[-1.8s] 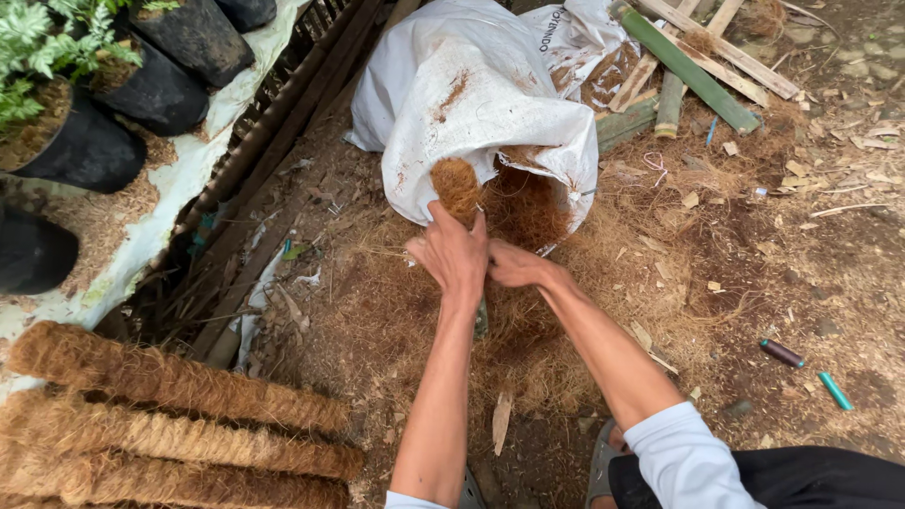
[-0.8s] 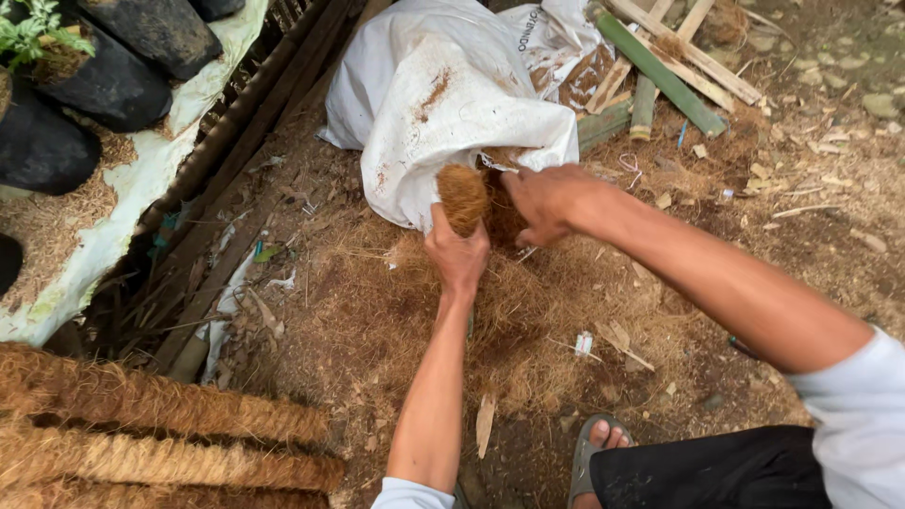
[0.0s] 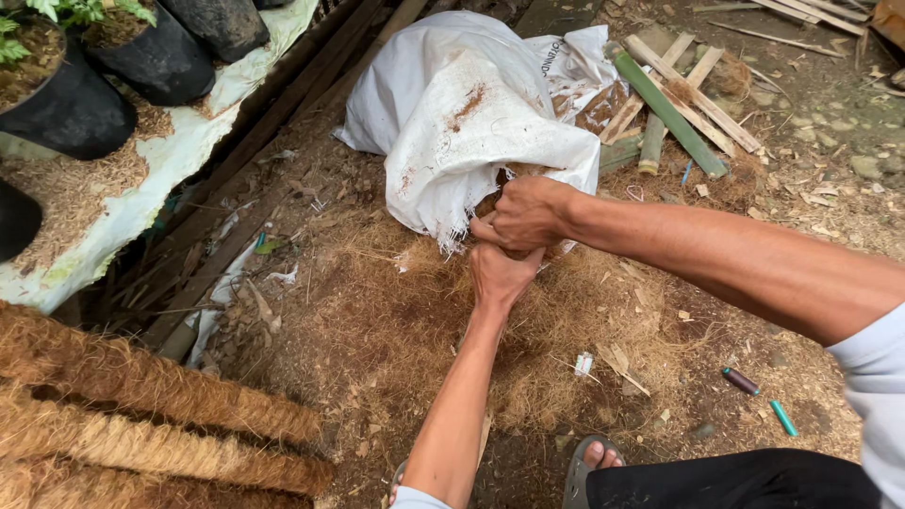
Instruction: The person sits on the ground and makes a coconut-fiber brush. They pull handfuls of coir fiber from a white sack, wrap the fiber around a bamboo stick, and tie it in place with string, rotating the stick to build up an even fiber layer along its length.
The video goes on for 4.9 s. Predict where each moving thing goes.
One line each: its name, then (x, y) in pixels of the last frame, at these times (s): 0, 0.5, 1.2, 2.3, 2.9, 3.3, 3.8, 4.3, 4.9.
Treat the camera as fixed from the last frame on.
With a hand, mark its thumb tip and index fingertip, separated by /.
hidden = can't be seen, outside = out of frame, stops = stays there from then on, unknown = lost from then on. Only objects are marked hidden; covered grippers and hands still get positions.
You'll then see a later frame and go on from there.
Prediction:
bamboo stick wrapped in coir fiber: (498, 243) (511, 256) (480, 246) (544, 229) (556, 227) stops
dark thread spool with teal core: (740, 379) (740, 379) (747, 387) (595, 210) (588, 209) (584, 209) (595, 207) (601, 205) (587, 195)
left hand: (537, 245)/(516, 245) (537, 252)/(520, 225) (505, 238)/(485, 225) (567, 237)/(540, 218) (573, 232)/(551, 221) (576, 235)/(550, 221) stops
right hand: (501, 234)/(505, 217) (539, 263)/(447, 237) (767, 411)/(761, 399) (617, 213)/(579, 205) (569, 226)/(578, 205) (612, 223)/(597, 198) (584, 221)/(584, 207) (596, 219)/(579, 209) (570, 225)/(586, 170)

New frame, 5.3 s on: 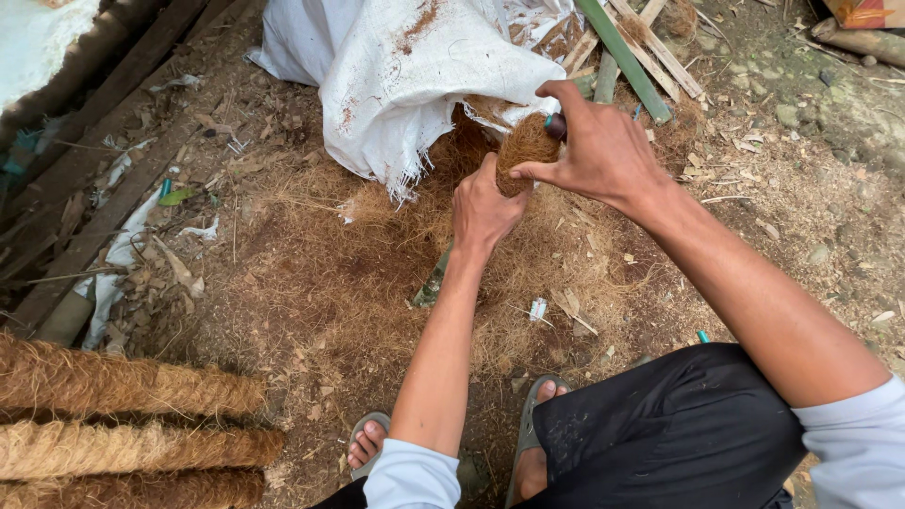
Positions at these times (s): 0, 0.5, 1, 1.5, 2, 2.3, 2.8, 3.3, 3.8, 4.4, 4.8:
bamboo stick wrapped in coir fiber: (515, 170) (512, 177) (512, 170) (512, 165) (516, 175) (507, 169) (529, 191) (477, 267) (503, 174) (536, 215) (469, 265)
dark thread spool with teal core: (556, 126) (558, 130) (552, 134) (555, 135) (572, 151) (583, 162) (580, 130) (605, 153) (633, 179) (618, 220) (609, 247)
left hand: (531, 183)/(502, 164) (530, 211)/(499, 150) (527, 198)/(490, 159) (509, 191)/(491, 160) (521, 190)/(516, 173) (513, 182)/(510, 168) (540, 207)/(541, 178) (570, 227)/(555, 206) (507, 184)/(494, 153) (543, 229)/(533, 202) (554, 223)/(541, 185)
right hand: (519, 175)/(550, 92) (520, 173)/(550, 122) (514, 178)/(542, 128) (517, 177)/(544, 128) (550, 125)/(545, 130) (552, 175)/(568, 179) (554, 150)/(572, 161) (472, 193)/(482, 188) (591, 181)/(616, 196) (502, 92)/(502, 85) (462, 184)/(473, 182)

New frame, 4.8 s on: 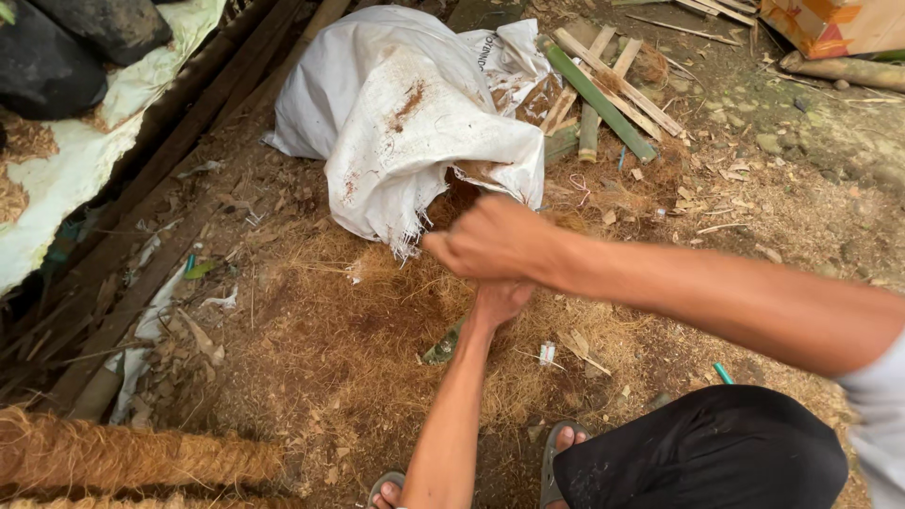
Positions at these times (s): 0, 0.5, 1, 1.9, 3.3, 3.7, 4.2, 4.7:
bamboo stick wrapped in coir fiber: (474, 314) (524, 245) (538, 267) (484, 222) (537, 254) (534, 258) (496, 250) (529, 282)
dark thread spool with teal core: (603, 287) (598, 318) (545, 207) hidden hidden (565, 299) (562, 233) hidden
left hand: (550, 269)/(535, 233) (530, 253)/(519, 229) (545, 282)/(546, 267) (495, 235)/(474, 213) (547, 266)/(532, 274) (536, 271)/(511, 228) (512, 275)/(504, 234) (544, 294)/(537, 275)
right hand: (458, 241)/(467, 238) (602, 306)/(594, 303) (524, 235)/(545, 226) (496, 259)/(494, 259) (492, 269)/(496, 267) (550, 319)/(561, 303) (535, 239)/(550, 245) (495, 269)/(500, 257)

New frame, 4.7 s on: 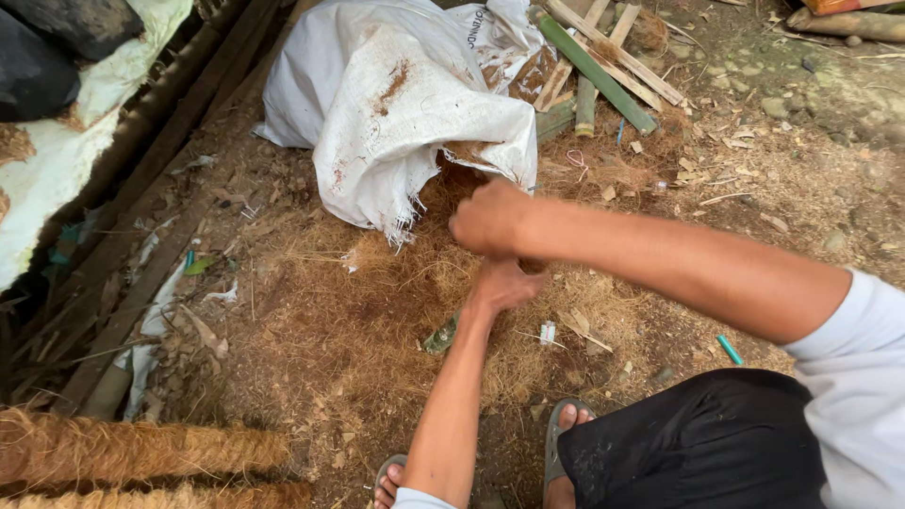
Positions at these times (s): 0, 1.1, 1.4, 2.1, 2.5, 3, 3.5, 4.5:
bamboo stick wrapped in coir fiber: (526, 262) (523, 243) (526, 227) (469, 224) (455, 224) (483, 238) (501, 230) (476, 235)
dark thread spool with teal core: hidden (487, 187) (493, 198) (504, 223) (498, 221) (481, 188) (413, 277) (499, 242)
left hand: (542, 274)/(534, 254) (529, 265)/(514, 219) (525, 254)/(517, 232) (493, 239)/(466, 202) (473, 246)/(467, 213) (505, 257)/(481, 217) (513, 245)/(480, 224) (475, 277)/(464, 210)
right hand: (489, 250)/(493, 238) (491, 230)/(501, 220) (468, 218)/(472, 221) (476, 242)/(490, 241) (464, 235)/(455, 228) (474, 231)/(487, 225) (430, 256)/(440, 259) (471, 251)/(500, 269)

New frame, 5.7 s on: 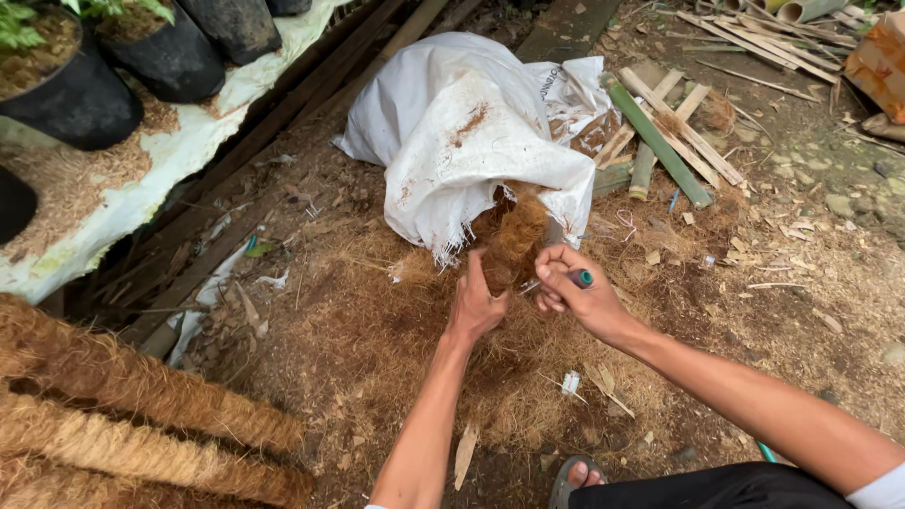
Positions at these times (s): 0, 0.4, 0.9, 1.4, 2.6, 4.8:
bamboo stick wrapped in coir fiber: (502, 263) (499, 216) (453, 238) (458, 249) (449, 282) hidden
dark thread spool with teal core: (577, 279) (586, 231) (549, 247) (523, 248) hidden hidden
left hand: (513, 273)/(500, 243) (503, 240)/(506, 208) (479, 265)/(478, 274) (476, 276)/(467, 293) (476, 262)/(456, 265) unknown
right hand: (542, 270)/(537, 277) (544, 224)/(544, 229) (510, 244)/(512, 244) (476, 257)/(491, 258) (491, 309)/(495, 301) unknown

